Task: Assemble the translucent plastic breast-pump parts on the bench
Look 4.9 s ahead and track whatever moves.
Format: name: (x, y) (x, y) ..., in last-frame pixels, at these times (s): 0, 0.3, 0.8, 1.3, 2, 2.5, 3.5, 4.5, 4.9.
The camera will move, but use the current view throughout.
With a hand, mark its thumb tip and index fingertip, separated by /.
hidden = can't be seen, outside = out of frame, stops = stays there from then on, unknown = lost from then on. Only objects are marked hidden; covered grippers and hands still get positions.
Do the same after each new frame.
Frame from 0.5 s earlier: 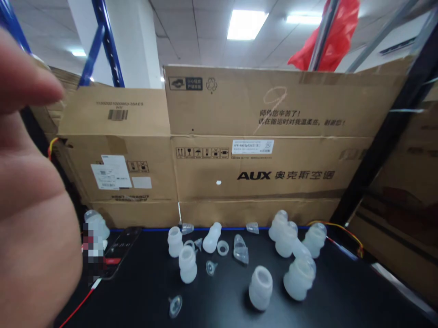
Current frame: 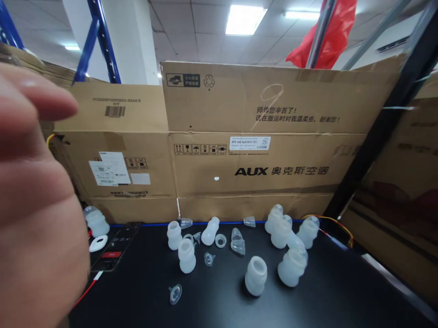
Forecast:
frosted plastic bottle: (256, 276) (256, 276) (253, 271) (224, 265) (223, 261) (227, 267) (229, 266) (226, 256) (225, 252)
frosted plastic bottle: (292, 266) (292, 266) (290, 267) (263, 264) (252, 243) (248, 253) (256, 250) (264, 245) (265, 246)
translucent screw ring: (257, 266) (257, 266) (254, 264) (229, 259) (230, 258) (234, 265) (236, 264) (246, 271) (246, 271)
clear dome cap: (298, 255) (298, 255) (297, 256) (261, 250) (246, 234) (239, 246) (246, 244) (250, 234) (250, 235)

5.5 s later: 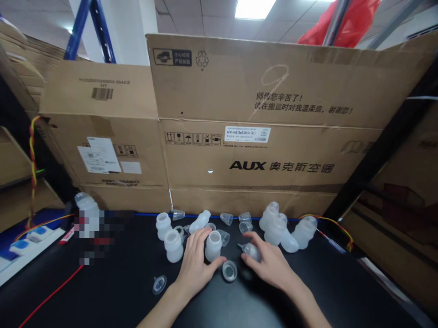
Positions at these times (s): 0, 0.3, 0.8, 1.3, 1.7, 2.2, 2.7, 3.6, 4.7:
frosted plastic bottle: (253, 252) (249, 249) (241, 260) (235, 268) (258, 242) (243, 254) (228, 272) (234, 269) (235, 270)
translucent screw ring: (247, 249) (243, 243) (234, 256) (227, 267) (252, 238) (236, 251) (219, 272) hidden hidden
clear silicone nipple: (243, 247) (239, 240) (230, 255) (223, 266) (198, 249) hidden hidden hidden (185, 254)
left hand: (218, 255)/(211, 231) (216, 256)/(212, 236) (221, 262)/(232, 251) (219, 266)/(224, 271) (200, 250)/(199, 255) (206, 252)/(207, 241) (224, 280)/(222, 263) (232, 284)/(224, 277) (225, 305)/(225, 291)
right hand: (246, 255)/(244, 238) (242, 250)/(245, 242) (235, 266)/(233, 246) (228, 281)/(225, 256) (251, 244)/(252, 232) (234, 262)/(240, 244) (223, 280)/(225, 256) (224, 294)/(239, 246) (235, 290)/(236, 242)

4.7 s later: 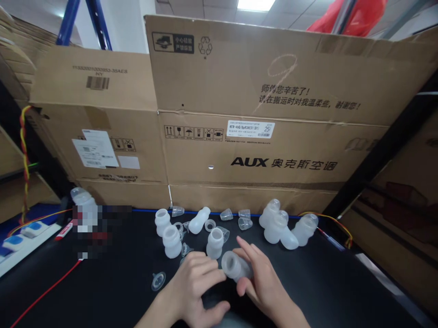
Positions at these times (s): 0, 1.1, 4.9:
frosted plastic bottle: (237, 267) (245, 263) (176, 218)
frosted plastic bottle: (269, 214) (269, 214) (252, 236)
left hand: (226, 302)/(225, 287) (240, 297)/(236, 255) unknown
right hand: (236, 287)/(238, 239) (249, 266)/(253, 220) (247, 236)/(246, 224)

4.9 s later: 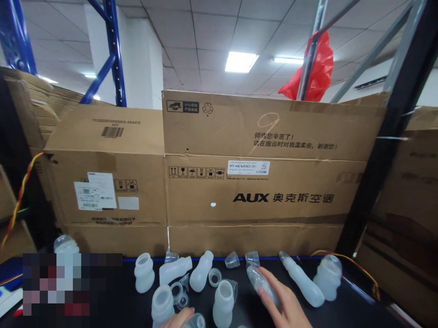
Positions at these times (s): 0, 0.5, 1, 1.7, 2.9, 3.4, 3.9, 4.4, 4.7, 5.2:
frosted plastic bottle: (267, 290) (264, 290) (269, 293) (271, 301) (281, 292) (280, 294) (281, 305) (272, 305) (277, 305) (280, 313)
clear dome cap: (255, 276) (250, 280) (253, 282) (254, 292) (247, 290) stops
right hand: (261, 290)/(257, 272) (256, 289)/(253, 266) (256, 292)/(267, 289) (261, 298)/(266, 295) (275, 279)/(272, 268) (273, 279)/(275, 271) (268, 282)/(263, 282) (266, 298)/(258, 288) (271, 295)/(264, 296) (262, 297)/(258, 304)

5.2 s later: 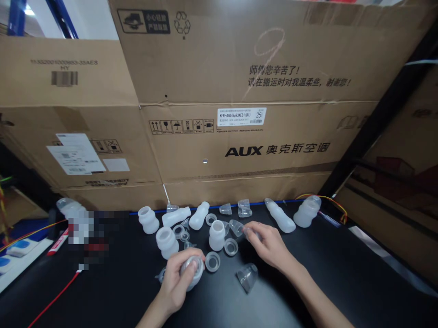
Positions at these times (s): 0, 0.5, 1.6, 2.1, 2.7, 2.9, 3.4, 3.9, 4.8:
translucent screw ring: (194, 266) (193, 263) (196, 265) (196, 270) (195, 269) (195, 261) (198, 262) (202, 265) (208, 256)
clear silicone nipple: (195, 264) (199, 268) (197, 266) (199, 277) (208, 271) (210, 261) (215, 256) (214, 268) hidden
left hand: (196, 260)/(203, 266) (189, 262)/(203, 260) (197, 261)/(204, 267) (198, 276)/(202, 271) (199, 262)/(202, 272) (198, 254)/(200, 264) (197, 254)/(199, 261) (201, 257)/(199, 265) (209, 246)/(204, 257)
right hand: (248, 230)/(244, 235) (251, 240)/(244, 240) (242, 239)/(247, 247) (242, 240)/(245, 246) (242, 240)/(245, 245) stops

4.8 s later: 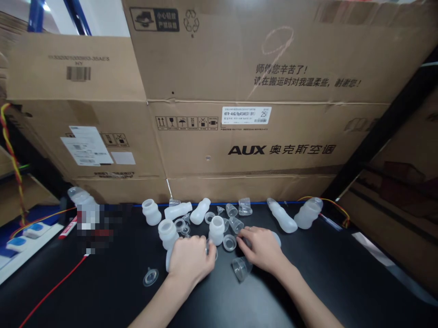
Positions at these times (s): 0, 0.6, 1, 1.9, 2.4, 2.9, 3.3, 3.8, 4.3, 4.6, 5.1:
frosted plastic bottle: (188, 255) (186, 256) (183, 258) (181, 255) (180, 259) (178, 265) (147, 277) (138, 239) (141, 235) stops
frosted plastic bottle: (264, 241) (264, 241) (265, 241) hidden hidden hidden (244, 235) (232, 241) stops
capped frosted plastic bottle: (283, 216) (283, 216) (283, 216) (283, 216) (283, 216) (283, 216) (283, 216) (283, 216) (283, 216) (278, 215) (286, 204)
capped frosted plastic bottle: (308, 213) (308, 213) (308, 213) (308, 213) (308, 213) (308, 213) (308, 213) (308, 213) (308, 213) (296, 209) (319, 202)
translucent screw ring: (207, 250) (206, 251) (219, 255) (228, 262) hidden hidden hidden hidden hidden hidden hidden
left hand: (208, 241)/(203, 250) (206, 243)/(201, 254) (218, 255)/(199, 256) (203, 239)/(195, 238) unknown
right hand: (240, 239)/(240, 242) (241, 238)/(241, 243) (240, 238)/(239, 241) (282, 189)/(278, 194) unknown

